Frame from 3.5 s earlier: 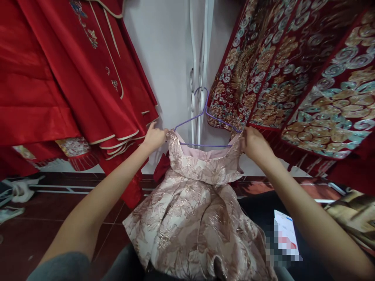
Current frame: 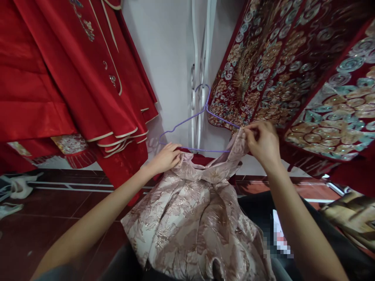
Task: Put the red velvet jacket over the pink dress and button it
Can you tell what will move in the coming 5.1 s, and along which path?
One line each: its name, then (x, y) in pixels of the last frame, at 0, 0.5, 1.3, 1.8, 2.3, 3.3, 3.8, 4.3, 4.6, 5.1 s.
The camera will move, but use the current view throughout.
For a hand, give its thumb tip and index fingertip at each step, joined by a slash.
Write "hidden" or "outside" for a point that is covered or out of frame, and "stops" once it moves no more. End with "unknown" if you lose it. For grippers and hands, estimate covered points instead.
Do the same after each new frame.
pink brocade dress: (198, 211) (198, 208) (196, 203) (198, 204) (197, 207) (203, 201) (200, 209) stops
red velvet jacket: (200, 159) (200, 159) (200, 159) (200, 159) (200, 159) (163, 153) (190, 138) (189, 140) (202, 139) (202, 139)
left hand: (180, 156)/(180, 158) (159, 137)/(160, 137) (149, 137)/(150, 137) (174, 121)/(176, 122) (165, 125)/(167, 127) (165, 124)/(165, 123) (164, 95)/(161, 94) (160, 100)/(155, 100) (153, 106)/(148, 106) (140, 121)/(137, 120)
right hand: (250, 131)/(247, 130) (234, 127)/(232, 127) (238, 122)/(236, 122) (241, 126)/(241, 128) (240, 130)/(239, 131) (237, 129)/(239, 131) (233, 137)/(227, 144) (218, 135)/(217, 134) unknown

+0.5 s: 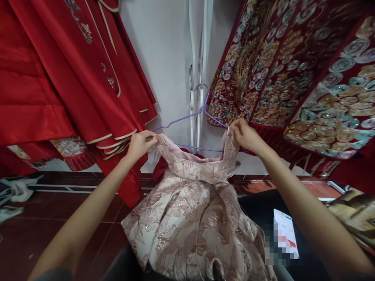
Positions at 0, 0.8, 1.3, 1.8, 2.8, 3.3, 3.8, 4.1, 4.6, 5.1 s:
pink brocade dress: (197, 209) (195, 204) (197, 205) (196, 208) (201, 202) (198, 210) stops
red velvet jacket: (160, 169) (160, 169) (160, 169) (160, 169) (163, 154) (190, 137) (188, 140) (200, 140) (201, 139) (202, 144)
left hand: (158, 138)/(159, 138) (148, 139)/(149, 138) (173, 122)/(174, 123) (164, 126)/(166, 128) (163, 125)/(164, 124) (162, 97)/(159, 95) (158, 101)/(153, 101) (151, 107)/(147, 108) (139, 122)/(136, 121) (157, 135)/(154, 137)
right hand: (232, 127)/(231, 127) (236, 122)/(235, 122) (240, 126)/(240, 128) (239, 129)/(238, 131) (235, 129)/(238, 131) (232, 137)/(226, 144) (217, 135)/(215, 134) unknown

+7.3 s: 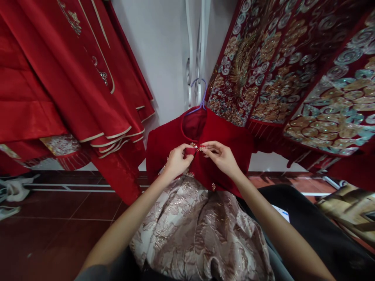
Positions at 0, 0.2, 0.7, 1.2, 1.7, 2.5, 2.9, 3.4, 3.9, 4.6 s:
left hand: (191, 156)/(195, 150) (190, 157)/(193, 150) (197, 151)/(197, 151) (198, 151)/(196, 152) (199, 151)/(198, 153) (190, 168)/(193, 155) (169, 176)/(171, 173) (199, 193)/(206, 183) (181, 173)/(185, 171) (176, 169)/(178, 163)

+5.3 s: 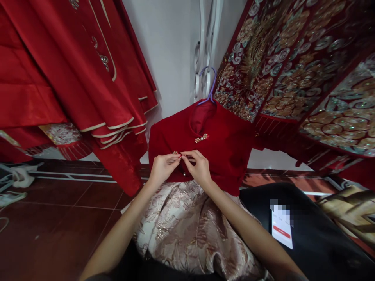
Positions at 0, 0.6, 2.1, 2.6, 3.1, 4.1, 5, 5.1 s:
left hand: (181, 160)/(181, 156) (182, 175)/(183, 174) (188, 177)/(188, 177) (187, 177)/(186, 173) (189, 177)/(186, 176) (181, 156)/(182, 156) (199, 145)/(201, 139) (203, 143)/(203, 138)
right hand: (185, 157)/(181, 154) (204, 174)/(201, 175) (193, 173)/(189, 170) (197, 171)/(195, 168) (197, 174)/(195, 171) (203, 183)/(202, 183) (215, 191)/(215, 192) (217, 187)/(216, 190)

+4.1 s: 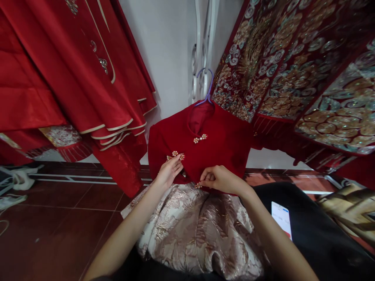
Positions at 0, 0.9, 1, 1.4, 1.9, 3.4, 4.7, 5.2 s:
pink brocade dress: (192, 219) (192, 219) (192, 219) (192, 219) (192, 219) (198, 202) (195, 207) (196, 206)
red velvet jacket: (198, 148) (200, 151) (201, 150) (201, 150) (201, 149) (212, 154) stops
left hand: (180, 157)/(181, 156) (198, 145)/(199, 139) (201, 143)/(201, 139) (204, 142)/(205, 142) (204, 144)/(204, 142) (169, 122)/(169, 122) (191, 148)/(189, 151) (186, 147)/(186, 150)
right hand: (202, 183)/(201, 183) (214, 190)/(213, 192) (216, 187)/(214, 189) (220, 176)/(218, 175) (206, 141)/(203, 130) (239, 133)/(244, 131) (249, 142)/(243, 139) (271, 150)/(267, 149)

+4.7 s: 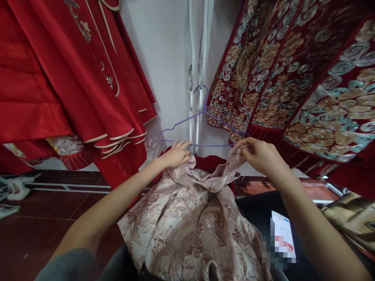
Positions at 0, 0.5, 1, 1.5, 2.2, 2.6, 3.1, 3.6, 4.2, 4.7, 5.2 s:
pink brocade dress: (193, 215) (194, 215) (194, 213) (195, 213) (193, 209) (194, 208) (195, 210) (194, 206) (194, 208) stops
red velvet jacket: (208, 164) (208, 164) (208, 164) (208, 164) (208, 164) (208, 164) (208, 164) (159, 167) (181, 134) (191, 134) (201, 138)
left hand: (189, 156)/(188, 159) (184, 155)/(185, 158) (183, 156)/(184, 159) (186, 155)/(187, 159) (148, 143)/(150, 148) (151, 135)/(153, 138) (166, 130)/(167, 134) (163, 154)/(162, 153) (166, 104)/(163, 105) (161, 95)/(156, 99) (153, 117)/(150, 120)
right hand: (243, 150)/(238, 147) (264, 158)/(261, 157) (270, 153)/(268, 152) (240, 126)/(234, 123) (234, 125)/(232, 124) (232, 125)/(231, 126) (238, 130)/(233, 127) (238, 128)/(236, 121) (236, 125)/(233, 130) unknown

